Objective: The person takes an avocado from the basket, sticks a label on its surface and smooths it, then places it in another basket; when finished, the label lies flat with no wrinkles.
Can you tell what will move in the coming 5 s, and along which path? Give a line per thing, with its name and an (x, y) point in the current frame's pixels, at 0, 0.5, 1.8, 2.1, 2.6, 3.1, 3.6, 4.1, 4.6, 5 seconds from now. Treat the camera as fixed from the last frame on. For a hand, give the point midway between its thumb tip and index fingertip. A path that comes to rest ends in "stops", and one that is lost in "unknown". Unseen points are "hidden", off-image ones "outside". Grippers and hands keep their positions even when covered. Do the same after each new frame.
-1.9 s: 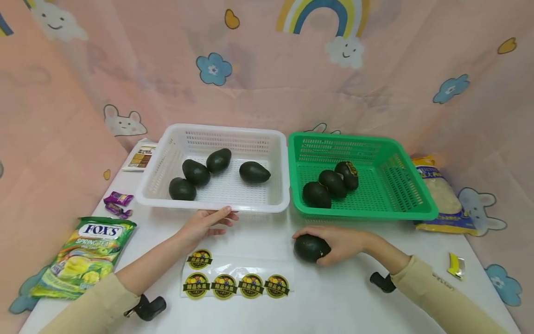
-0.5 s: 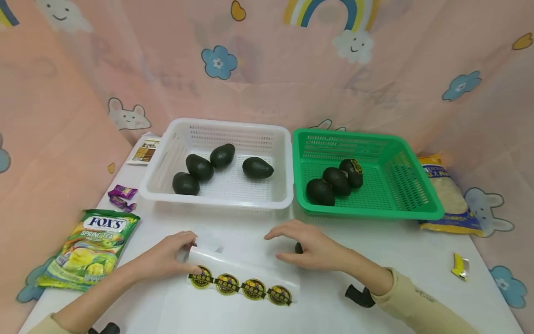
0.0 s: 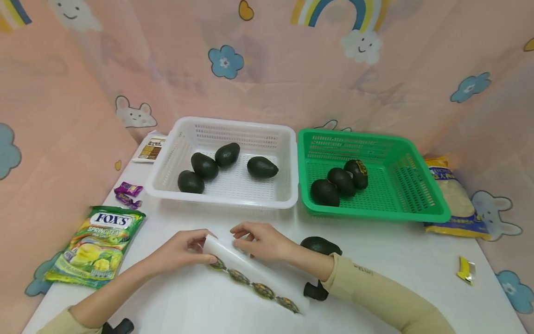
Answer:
dark green avocado: (320, 247) (320, 247) (320, 247) (320, 247) (326, 229) (309, 238) (307, 241) (304, 242) (340, 191) (362, 201)
white sticker backing sheet: (253, 274) (248, 284) stops
round black and gold label: hidden hidden (317, 244) (322, 251) (314, 237) (300, 241) (303, 242) (301, 243) (337, 190) (365, 202)
round black and gold label: (239, 276) (230, 288) stops
left hand: (218, 254) (213, 253) (312, 247) (314, 256) (306, 241) (296, 246) (302, 242) (303, 244) (339, 198) (354, 197)
right hand: (233, 241) (257, 226) (330, 250) (337, 257) (331, 241) (310, 239) (308, 241) (314, 233) (332, 214) (329, 215)

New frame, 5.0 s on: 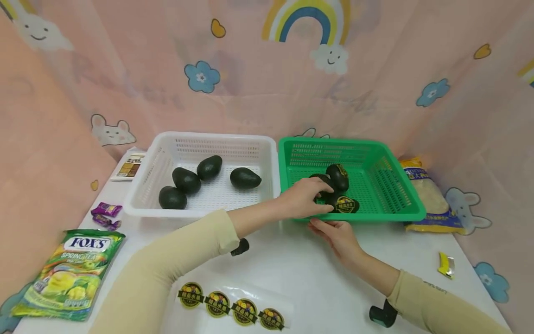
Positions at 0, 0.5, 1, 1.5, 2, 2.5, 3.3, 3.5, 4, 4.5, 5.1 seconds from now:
dark green avocado: (244, 178) (244, 178) (244, 178) (228, 198) (234, 193) (299, 250) (302, 264) (302, 268) (298, 261) (296, 266) (296, 268)
white sticker backing sheet: (234, 301) (234, 301) (234, 301) (234, 301) (234, 301) (234, 301) (234, 301) (234, 301) (234, 298) (233, 296) (224, 286)
round black and gold label: (271, 319) (271, 319) (271, 319) (271, 319) (271, 319) (271, 319) (271, 319) (271, 319) (271, 318) (269, 312) (263, 292)
round black and gold label: (244, 312) (244, 312) (244, 312) (244, 312) (244, 312) (244, 312) (244, 312) (244, 312) (247, 307) (245, 305) (236, 298)
left hand: (334, 202) (241, 230) (225, 221) (225, 219) (225, 219) (225, 220) (232, 228) (261, 277) (271, 307) (266, 305) (258, 290)
right hand: (313, 220) (295, 233) (226, 165) (223, 193) (227, 196) (294, 251) (296, 262) (294, 267) (292, 263) (291, 268) (286, 267)

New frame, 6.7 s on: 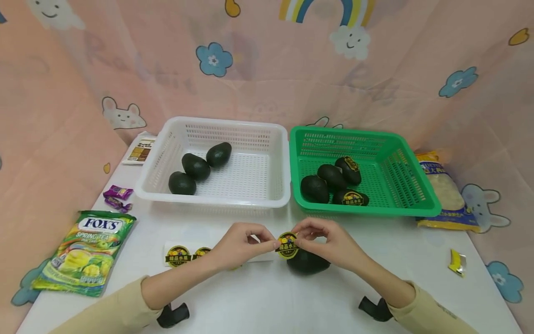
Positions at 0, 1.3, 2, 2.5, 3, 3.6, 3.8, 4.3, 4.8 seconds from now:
dark green avocado: (308, 261) (307, 254) (304, 259) (315, 160) (311, 165) stops
dark green avocado: (219, 155) (219, 155) (219, 155) (219, 155) (219, 155) (219, 155) (218, 157) (217, 170) (231, 176)
round black and gold label: (287, 245) (308, 253) (303, 259) (317, 159) stops
left hand: (280, 248) (306, 258) (304, 259) (316, 162) (288, 222) (232, 210) (232, 211) (228, 216) (226, 216)
right hand: (297, 239) (317, 256) (324, 228) (319, 213) (318, 214) (245, 186) (219, 155) (217, 172) (232, 177)

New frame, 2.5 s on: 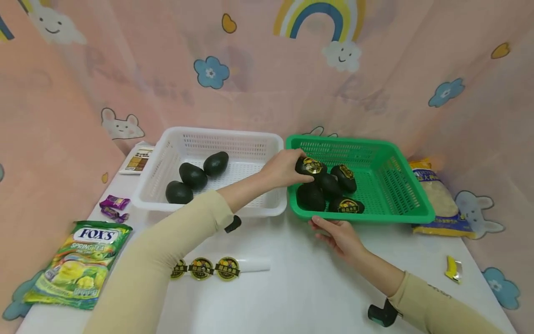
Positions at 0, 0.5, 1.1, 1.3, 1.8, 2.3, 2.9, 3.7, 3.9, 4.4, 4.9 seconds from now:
dark green avocado: (215, 164) (215, 164) (215, 164) (214, 165) (214, 178) (227, 184) (293, 263) (291, 271) (290, 271) (284, 270) (284, 270)
white sticker backing sheet: (217, 266) (217, 266) (217, 266) (217, 266) (217, 266) (217, 266) (217, 266) (217, 266) (217, 266) (221, 271) (210, 280)
round black and gold label: (227, 269) (227, 269) (227, 269) (227, 269) (227, 269) (227, 269) (227, 269) (227, 269) (227, 269) (231, 275) (249, 267)
round black and gold label: (201, 268) (201, 268) (201, 268) (201, 268) (201, 268) (201, 268) (201, 268) (201, 268) (201, 268) (203, 276) (196, 282)
left hand: (312, 170) (284, 229) (229, 218) (229, 219) (225, 224) (223, 224) (223, 223) (222, 222) (225, 230) (220, 277) (219, 280)
right hand: (315, 220) (315, 221) (241, 194) (216, 163) (214, 180) (229, 185) (293, 264) (288, 272) (287, 271) (257, 269) (257, 265)

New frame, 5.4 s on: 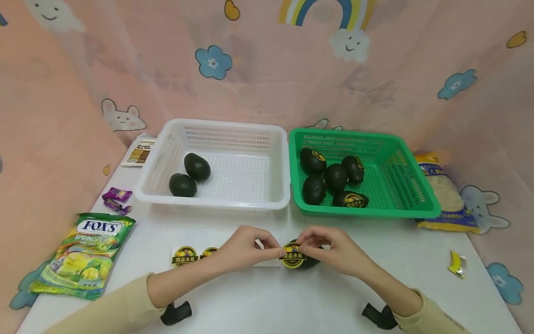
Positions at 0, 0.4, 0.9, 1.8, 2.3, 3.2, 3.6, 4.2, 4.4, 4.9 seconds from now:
dark green avocado: (303, 254) (303, 254) (303, 253) (304, 252) (301, 251) (328, 198) stops
round black and gold label: (292, 255) (303, 253) (302, 255) (299, 253) (297, 249) (320, 195) stops
left hand: (284, 257) (293, 255) (299, 252) (299, 253) (302, 254) (312, 212) (227, 212) (219, 210) stops
right hand: (300, 248) (313, 247) (309, 252) (311, 248) (316, 231) (320, 218) (284, 224) (204, 156) (197, 158) (200, 173)

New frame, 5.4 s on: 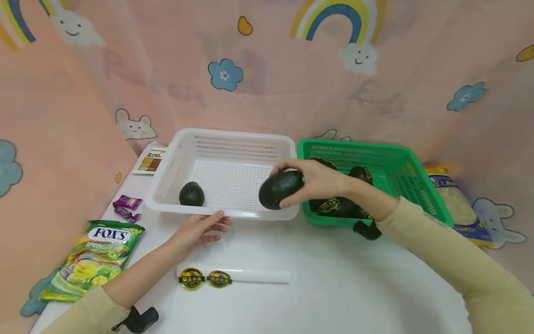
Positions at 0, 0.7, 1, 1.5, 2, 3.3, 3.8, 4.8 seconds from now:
dark green avocado: (280, 189) (315, 255) (315, 254) (316, 250) stops
white sticker backing sheet: (234, 276) (234, 276) (234, 276) (234, 276) (251, 276) (258, 283) stops
round black and gold label: (219, 278) (219, 278) (219, 278) (219, 278) (238, 281) (316, 251) (319, 249) (319, 248)
left hand: (228, 219) (228, 218) (228, 218) (223, 245) (225, 278) (304, 253) (305, 251) (312, 251)
right hand: (277, 193) (310, 256) (311, 257) (311, 250) (265, 270) (325, 251) stops

